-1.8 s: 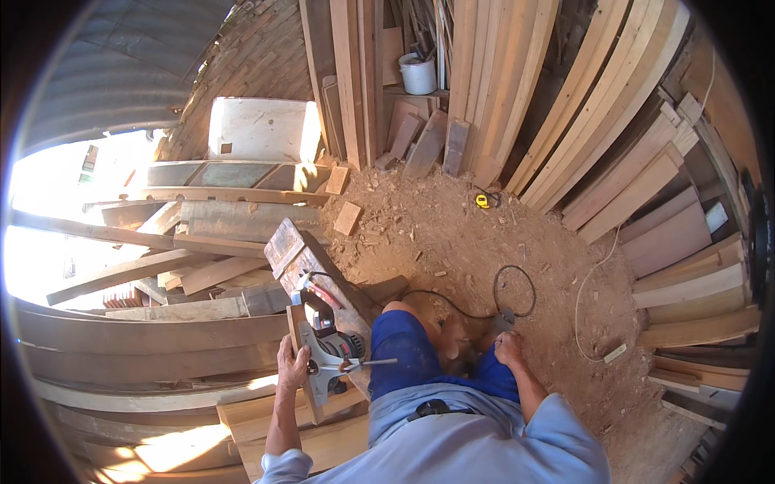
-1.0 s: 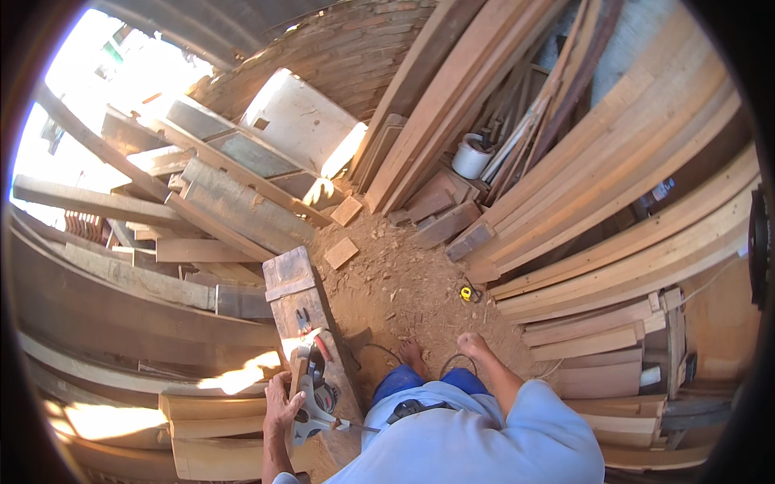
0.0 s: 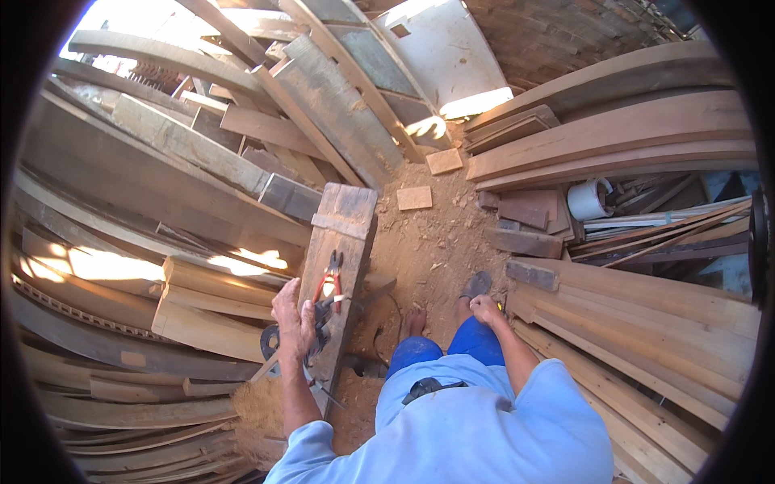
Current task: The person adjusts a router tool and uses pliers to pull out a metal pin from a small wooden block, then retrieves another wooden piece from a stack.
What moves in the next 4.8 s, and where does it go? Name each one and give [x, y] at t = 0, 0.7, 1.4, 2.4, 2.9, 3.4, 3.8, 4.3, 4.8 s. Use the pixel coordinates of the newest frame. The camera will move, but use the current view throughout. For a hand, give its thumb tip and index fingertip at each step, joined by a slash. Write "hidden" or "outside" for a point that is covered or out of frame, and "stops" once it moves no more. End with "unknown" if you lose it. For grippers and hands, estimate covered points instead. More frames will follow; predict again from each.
light grooved wooden block: [414, 197] [414, 197] [414, 197] [415, 208] [414, 215] [415, 228] [434, 236] [448, 262] [448, 295]
left hand: [309, 303]/[296, 281] [439, 313]/[432, 300] [454, 310]/[429, 304] [452, 301]/[426, 297] [408, 236]/[409, 241] [415, 222]/[440, 236] [432, 232]/[450, 249] [445, 254]/[461, 274] [451, 285]/[464, 303]
right hand: [471, 305]/[470, 305] [496, 245]/[495, 246] [461, 185]/[461, 177] [429, 221]/[438, 217] [424, 232]/[432, 235] [447, 231]/[445, 242] [513, 256]/[511, 260] [595, 219]/[599, 224] [598, 196]/[605, 195]

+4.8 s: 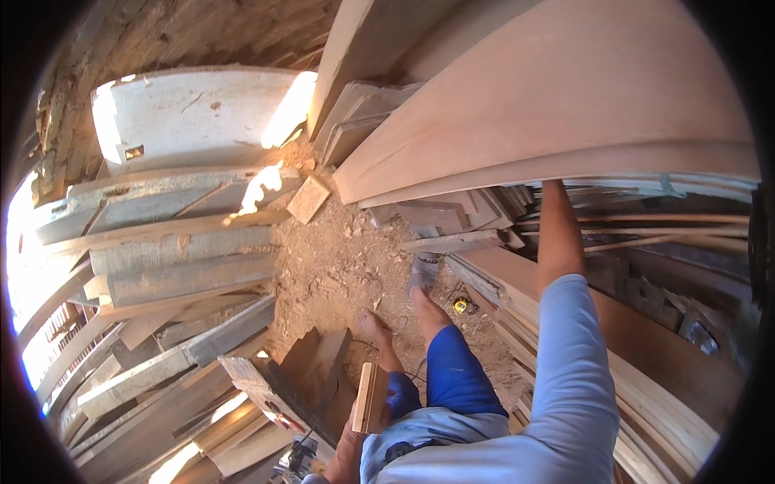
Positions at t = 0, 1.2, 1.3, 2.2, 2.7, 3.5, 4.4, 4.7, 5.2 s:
light grooved wooden block: [371, 398] [324, 417] [317, 428] outside outside outside outside outside outside
dark wooden block with metal pins: hidden [380, 375] [349, 410] outside outside outside outside outside outside
left hand: [367, 391]/[391, 393] [318, 392]/[349, 377] [313, 402]/[341, 387] outside/[313, 479] [304, 483]/[301, 471] [313, 478]/[315, 460] outside/[335, 471] [329, 478]/[332, 466] outside/[334, 480]
right hand: [532, 135]/[544, 127] [415, 378]/[403, 359] [383, 413]/[374, 388] outside outside outside/[312, 483] outside outside outside

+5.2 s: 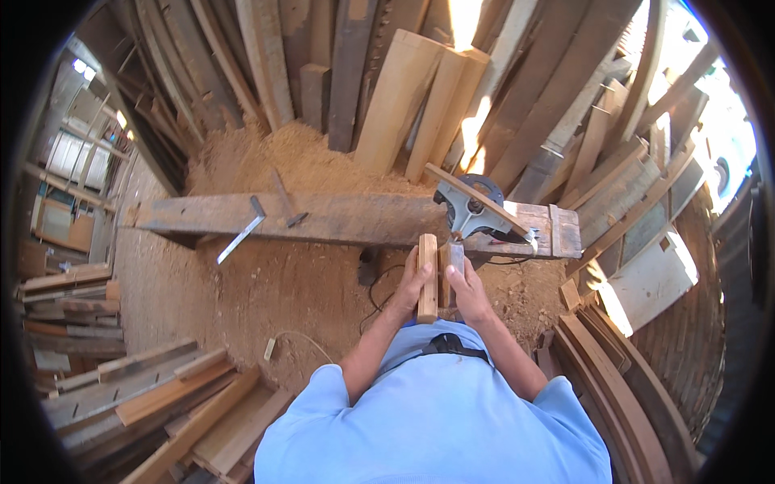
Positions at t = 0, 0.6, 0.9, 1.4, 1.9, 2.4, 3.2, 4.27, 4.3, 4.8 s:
light grooved wooden block: [427, 277] [376, 235] [375, 217] stops
dark wooden block with metal pins: [452, 269] [394, 233] [390, 222] [398, 225] [330, 227] [333, 220] [314, 198] [320, 217] stops
metal try square with dark handle: [246, 232] [246, 232] [246, 232] [246, 232] [246, 232] [255, 231] [357, 182] [559, 224] stops
left hand: [423, 261]/[422, 244] [367, 226]/[382, 220] [363, 217]/[375, 212] [352, 226]/[351, 224] [279, 226]/[259, 217] [254, 248]/[249, 248] [290, 191]/[275, 169] [331, 234]/[315, 207] stops
right hand: [450, 267]/[445, 254] [391, 231]/[394, 219] [385, 221]/[393, 211] [405, 222]/[405, 219] [337, 225]/[340, 231] [344, 227]/[357, 216] [365, 198]/[375, 202] [533, 238]/[538, 236] [532, 238]/[537, 238] [513, 251]/[520, 269]

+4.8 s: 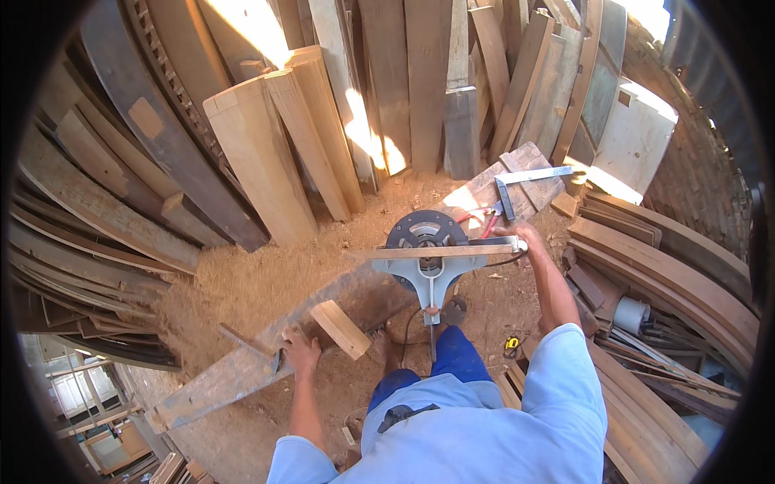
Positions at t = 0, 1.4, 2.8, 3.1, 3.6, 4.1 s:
dark wooden block with metal pins: [294, 336] [258, 328] [241, 356] [242, 355] [238, 357] [239, 367]
red-handled pliers: [484, 215] [458, 342] [236, 466] [239, 463] [242, 451] [278, 422]
left hand: [315, 342]/[283, 328] [239, 329]/[260, 314] [249, 376]/[231, 359] [249, 375]/[231, 358] [244, 375]/[228, 359] [248, 383]/[232, 368]
right hand: [492, 232]/[509, 239] [487, 347]/[476, 322] outside/[261, 464] [286, 483]/[262, 464] [288, 476]/[274, 467] [317, 450]/[302, 441]

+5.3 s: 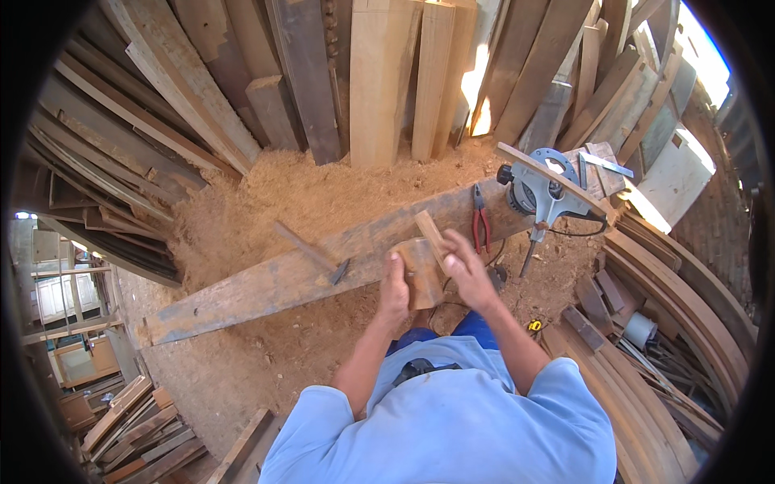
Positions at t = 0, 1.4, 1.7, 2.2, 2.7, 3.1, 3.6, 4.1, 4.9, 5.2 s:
light grooved wooden block: [431, 236] [431, 248] [430, 251] [429, 250] [428, 250] [422, 256] [420, 268] [414, 251] [410, 243] [407, 242]
dark wooden block with metal pins: [418, 273] [446, 242] [446, 263] [446, 243] [444, 263] [441, 205] [449, 255] [431, 252] [429, 244] [443, 246]
left hand: [395, 254]/[411, 246] [421, 261]/[427, 250] [418, 262]/[425, 255] [429, 257]/[427, 247] [422, 258]/[433, 255] [422, 260]/[418, 255] [399, 259]/[413, 242] [407, 256]/[403, 244] [406, 247]/[402, 234] [396, 242]/[383, 227]
right hand: [446, 259]/[446, 235] [441, 240]/[449, 223] [440, 259]/[454, 240] [439, 239]/[452, 226] [435, 262]/[449, 244] [434, 197]/[445, 187] [448, 246]/[446, 237] [426, 253]/[434, 231] [422, 244]/[436, 220] [449, 235]/[450, 225]

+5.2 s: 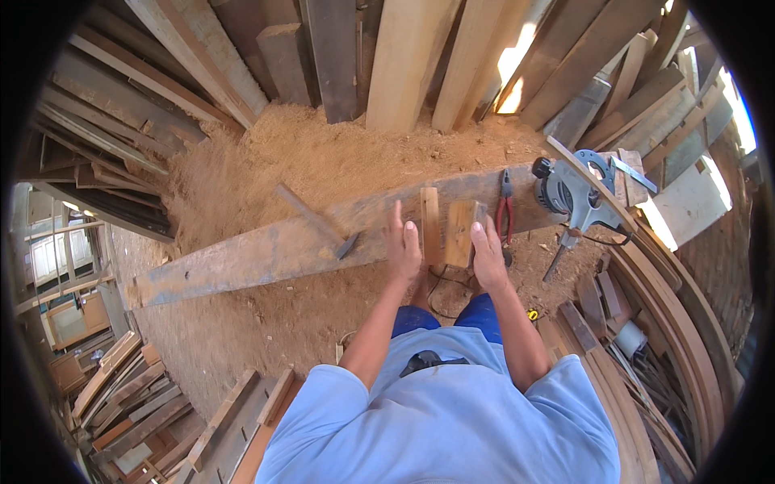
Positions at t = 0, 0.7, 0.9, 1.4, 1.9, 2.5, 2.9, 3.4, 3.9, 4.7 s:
dark wooden block with metal pins: [464, 234] [393, 272] [387, 253] [377, 242] [370, 247] [372, 244] [380, 243] [374, 250] [420, 267] [448, 227]
red-handled pliers: [505, 202] [501, 194] [504, 218] [422, 313] [407, 313] [425, 305] [431, 294] [498, 225] [496, 207] [496, 207]
left hand: [413, 222]/[398, 202] [397, 269]/[395, 248] [392, 252]/[385, 231] [386, 242]/[379, 225] [378, 249]/[371, 229] [386, 255]/[374, 227] [395, 254]/[380, 228] [375, 244]/[365, 226] [394, 244]/[408, 234] [417, 210]/[425, 207]
right hand: [474, 224]/[473, 210] [499, 217]/[507, 210] [496, 236]/[496, 228] [450, 352]/[443, 334] [438, 349]/[432, 334] [446, 343]/[442, 334] [457, 333]/[458, 319] [496, 252]/[496, 243] [441, 256]/[438, 232] [444, 226]/[459, 203]

